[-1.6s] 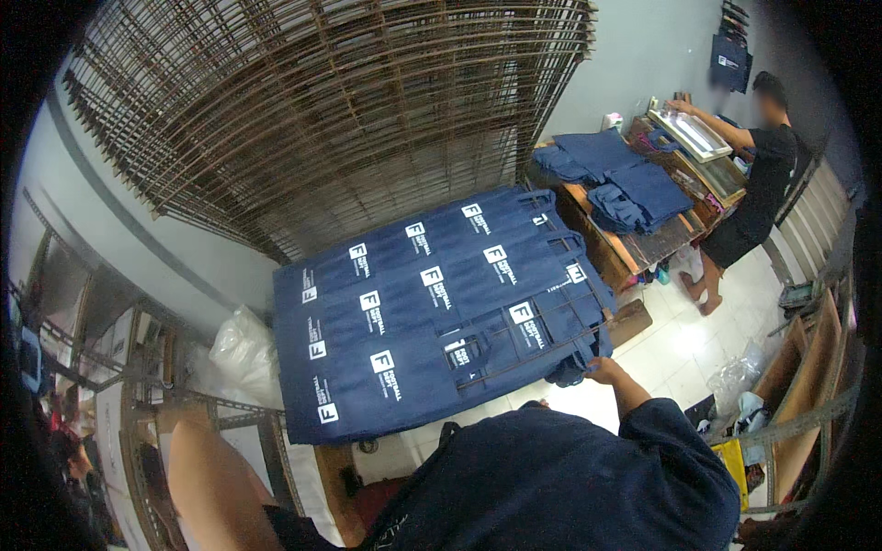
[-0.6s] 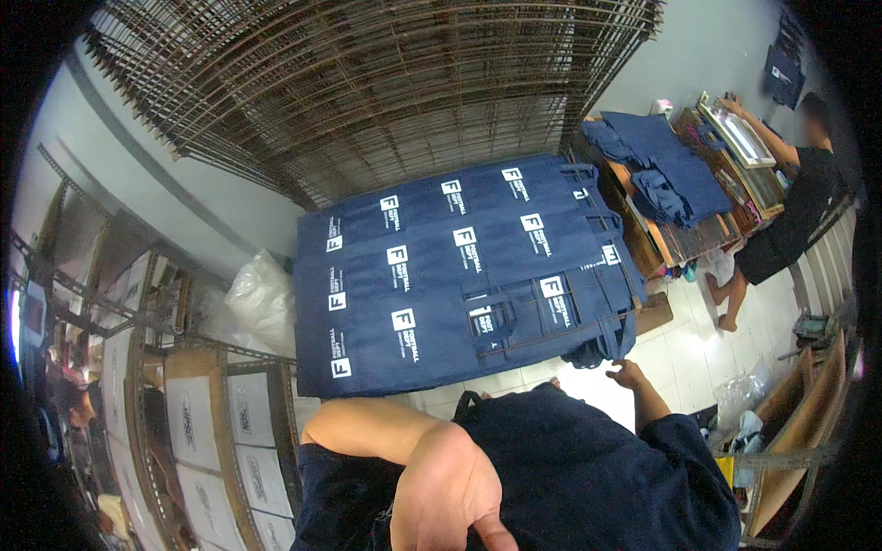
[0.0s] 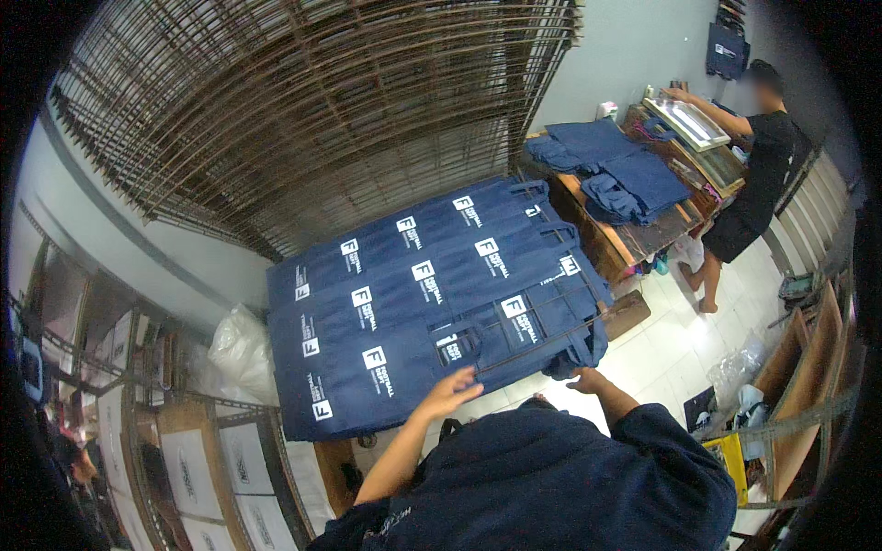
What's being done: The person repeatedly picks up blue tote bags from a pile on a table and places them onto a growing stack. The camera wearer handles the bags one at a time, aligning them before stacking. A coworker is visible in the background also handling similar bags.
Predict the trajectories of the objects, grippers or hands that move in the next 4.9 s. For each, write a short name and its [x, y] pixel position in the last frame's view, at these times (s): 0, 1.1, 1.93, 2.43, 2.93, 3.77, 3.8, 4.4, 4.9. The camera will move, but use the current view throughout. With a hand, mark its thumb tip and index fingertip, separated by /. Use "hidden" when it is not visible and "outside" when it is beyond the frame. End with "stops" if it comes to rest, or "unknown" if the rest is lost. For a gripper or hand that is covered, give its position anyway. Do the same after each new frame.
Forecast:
blue tote bag with white logo: hidden hidden hidden hidden hidden [688, 128] [688, 128] [651, 155] [644, 154]
left hand: [480, 387]/[473, 369] [465, 491]/[453, 487] [498, 464]/[482, 465] [493, 472]/[475, 473] [507, 480]/[489, 483] [481, 444]/[468, 441] [481, 443]/[468, 441] [502, 430]/[484, 432] [499, 501]/[484, 506]
right hand: [566, 388]/[571, 377] [601, 375]/[604, 365] [609, 365]/[614, 362] [600, 362]/[606, 359] [596, 373]/[609, 369] [613, 367]/[617, 368] [614, 355]/[616, 355] [627, 200]/[631, 196] [571, 183]/[577, 169]

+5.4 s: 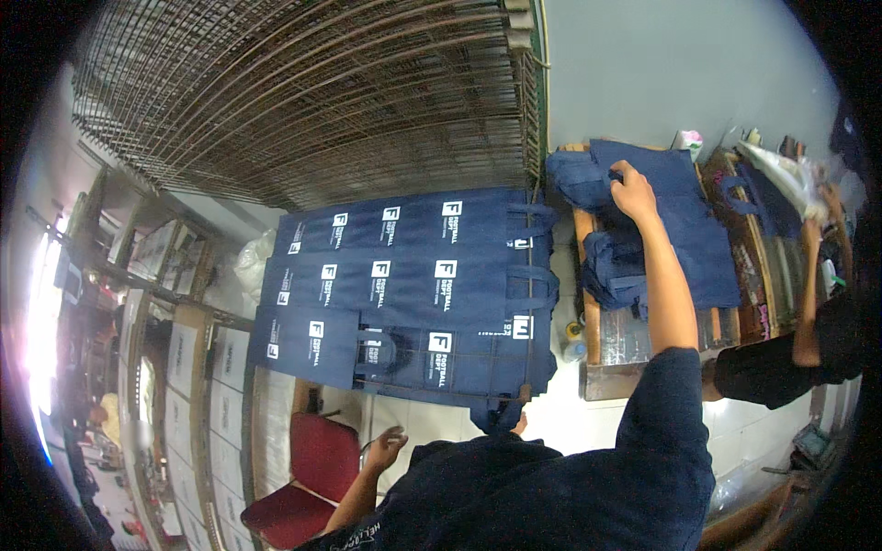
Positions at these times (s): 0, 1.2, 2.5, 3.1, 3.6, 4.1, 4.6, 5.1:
blue tote bag with white logo: [664, 204] [311, 363] [360, 352] [368, 352] [371, 352] stops
blue tote bag with white logo: hidden hidden hidden hidden [631, 277] [631, 277] [631, 277] [670, 275]
left hand: [407, 437]/[399, 427] [320, 366]/[323, 333] [340, 374]/[337, 364] [338, 375]/[336, 365] [340, 376]/[336, 367] [338, 376]/[333, 367] [340, 402]/[327, 391] [365, 431]/[356, 422]
right hand: [616, 183]/[617, 168] [440, 349]/[440, 335] [484, 371]/[484, 360] [492, 366]/[492, 354] [489, 359]/[488, 348] [484, 367]/[486, 354] [568, 334]/[589, 322] [606, 308]/[610, 283]

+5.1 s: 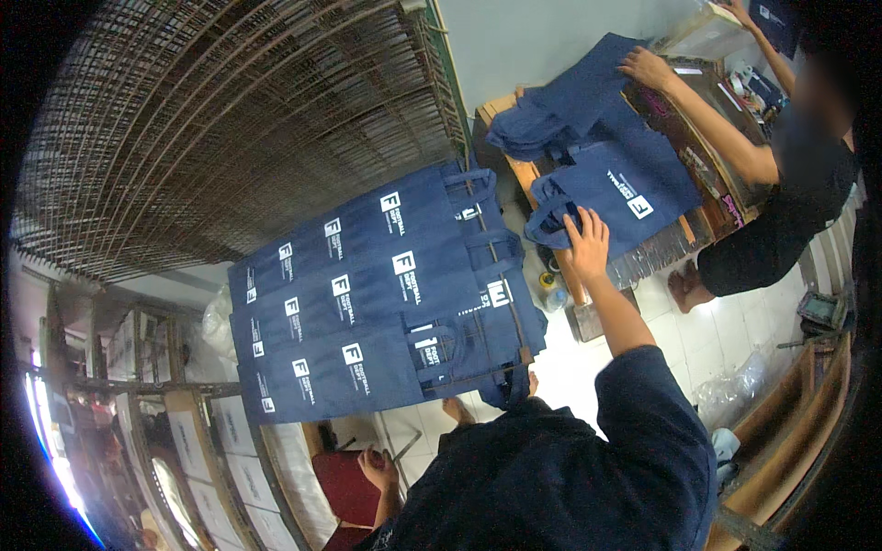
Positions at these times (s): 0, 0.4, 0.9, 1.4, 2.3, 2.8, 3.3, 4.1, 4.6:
blue tote bag with white logo: [627, 190] [597, 237] [526, 498] [380, 382] [419, 361] [422, 359] [430, 356] stops
left hand: [386, 453]/[374, 447] [478, 347]/[498, 350] [520, 351]/[548, 344] [375, 370]/[360, 341] [398, 390]/[390, 380] [397, 394]/[388, 382] [397, 395]/[388, 383] [375, 408]/[363, 398] [376, 377]/[369, 367]
right hand: [572, 246]/[567, 221] [655, 240]/[647, 209] unknown

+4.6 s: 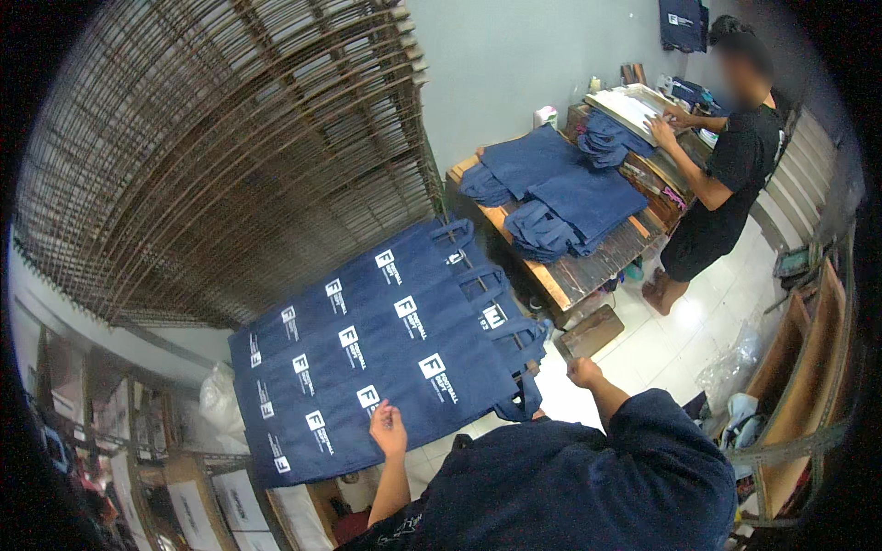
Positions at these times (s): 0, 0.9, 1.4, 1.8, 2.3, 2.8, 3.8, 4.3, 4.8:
blue tote bag with white logo: hidden [645, 118] [594, 163] [587, 162] [577, 199] [485, 240] [441, 261] stops
left hand: [395, 410]/[387, 402] [427, 405]/[418, 396] [415, 466]/[406, 461] [427, 461]/[420, 455] [508, 294]/[557, 298] [451, 295]/[439, 289] [438, 317]/[422, 310] [435, 317]/[419, 309] [436, 318]/[412, 308]
right hand: [572, 372]/[573, 372] [617, 257]/[609, 264] [579, 201]/[580, 212] [580, 195]/[581, 196] [619, 184]/[606, 163] [540, 198]/[514, 184] [501, 269]/[497, 261] stops

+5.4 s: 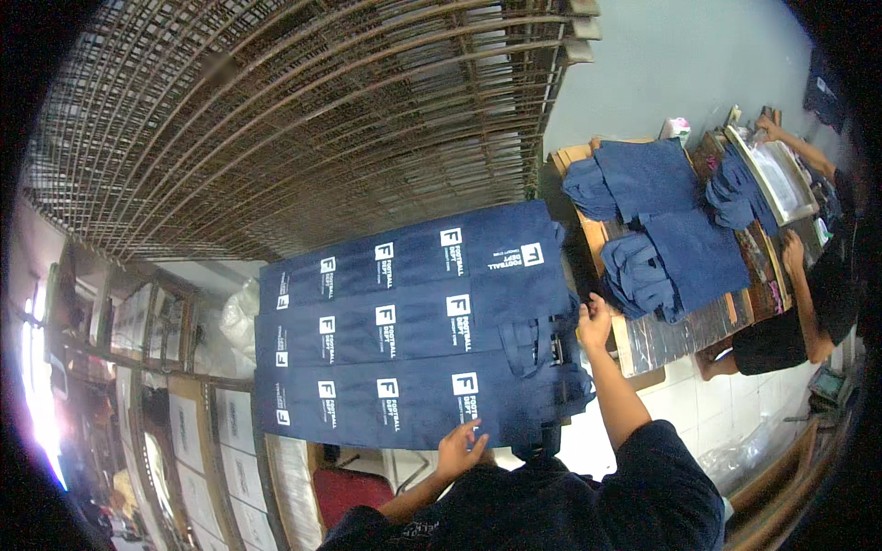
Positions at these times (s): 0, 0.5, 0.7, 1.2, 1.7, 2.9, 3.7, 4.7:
left hand: [483, 437]/[475, 421] [431, 496]/[415, 493] [443, 496]/[429, 494] [434, 470]/[423, 464] [418, 537]/[414, 537] [423, 471]/[415, 463] [411, 483]/[408, 474] [458, 476]/[450, 467]
right hand: [583, 308]/[591, 296] [625, 347]/[632, 340] [631, 343]/[639, 334] [510, 358]/[527, 338] [359, 401]/[344, 384] [602, 414]/[607, 404] [568, 451]/[578, 438] [631, 417]/[636, 409]

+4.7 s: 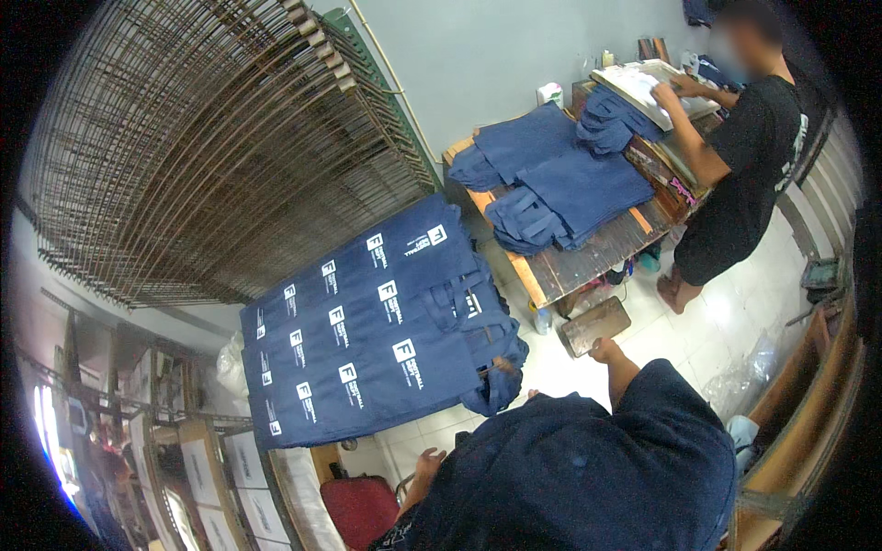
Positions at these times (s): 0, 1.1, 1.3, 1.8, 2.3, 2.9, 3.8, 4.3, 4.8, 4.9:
blue tote bag with white logo: hidden [629, 69] [629, 69] [591, 85] [559, 98] [382, 178] [339, 311] [380, 303] stops
left hand: [442, 452]/[435, 447] [445, 454]/[434, 451] [436, 465]/[427, 462] [412, 525]/[404, 522] [409, 526]/[397, 525] [445, 404]/[437, 393] [442, 358]/[433, 351] [443, 367]/[427, 351] stops
right hand: [589, 353]/[594, 345] [621, 221]/[625, 222] [622, 175]/[611, 187] [583, 175]/[597, 184] [585, 159]/[601, 163] [531, 152]/[516, 141] [508, 309]/[501, 294] [516, 314]/[515, 300] stops

